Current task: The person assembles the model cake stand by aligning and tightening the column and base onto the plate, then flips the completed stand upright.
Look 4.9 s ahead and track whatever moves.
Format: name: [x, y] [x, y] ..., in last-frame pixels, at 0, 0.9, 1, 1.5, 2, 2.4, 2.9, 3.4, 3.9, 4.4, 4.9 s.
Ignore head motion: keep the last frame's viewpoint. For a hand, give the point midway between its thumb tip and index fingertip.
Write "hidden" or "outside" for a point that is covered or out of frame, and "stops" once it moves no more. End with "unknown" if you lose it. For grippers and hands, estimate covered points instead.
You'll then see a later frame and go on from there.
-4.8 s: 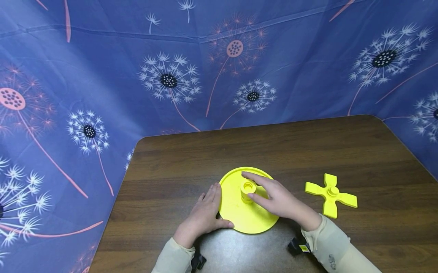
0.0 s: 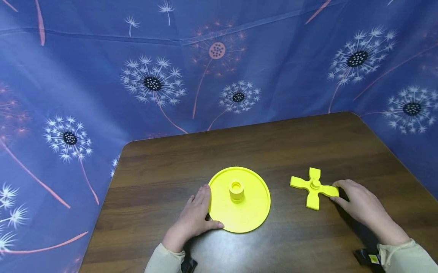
yellow cross-shaped base: [314, 187] [295, 179] [288, 179] [257, 184] [243, 182] [236, 179] [236, 182] stops
right hand: [339, 195] [311, 175] [304, 174] [262, 172] [237, 176] [228, 188] [227, 194] [257, 168] [263, 182] [255, 201] [248, 204]

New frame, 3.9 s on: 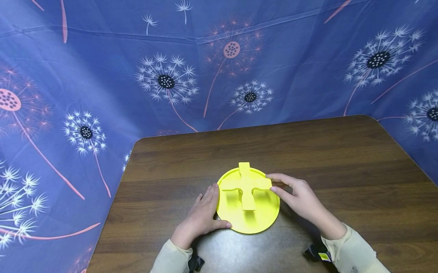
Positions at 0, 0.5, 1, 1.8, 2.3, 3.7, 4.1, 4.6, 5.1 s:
right hand: [274, 184] [266, 202] [258, 205] [274, 182] [270, 199] [274, 180] [273, 198] [263, 206] [274, 179]

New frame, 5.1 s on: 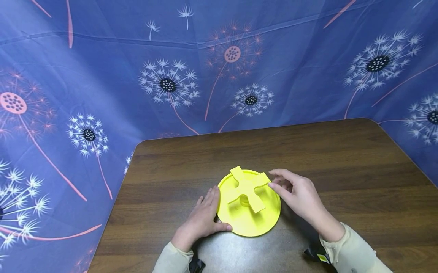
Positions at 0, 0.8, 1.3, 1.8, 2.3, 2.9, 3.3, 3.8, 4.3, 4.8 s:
yellow threaded column: [244, 201] hidden hidden hidden hidden hidden hidden hidden hidden [246, 189]
yellow cross-shaped base: [246, 187] [247, 188] [247, 188] [247, 187] [247, 187] [247, 187] [247, 187] [247, 186] [245, 181] [244, 164]
right hand: [275, 182] [276, 192] [272, 192] [272, 194] [272, 194] [279, 202] [278, 204] [278, 204] [278, 201] [284, 197]

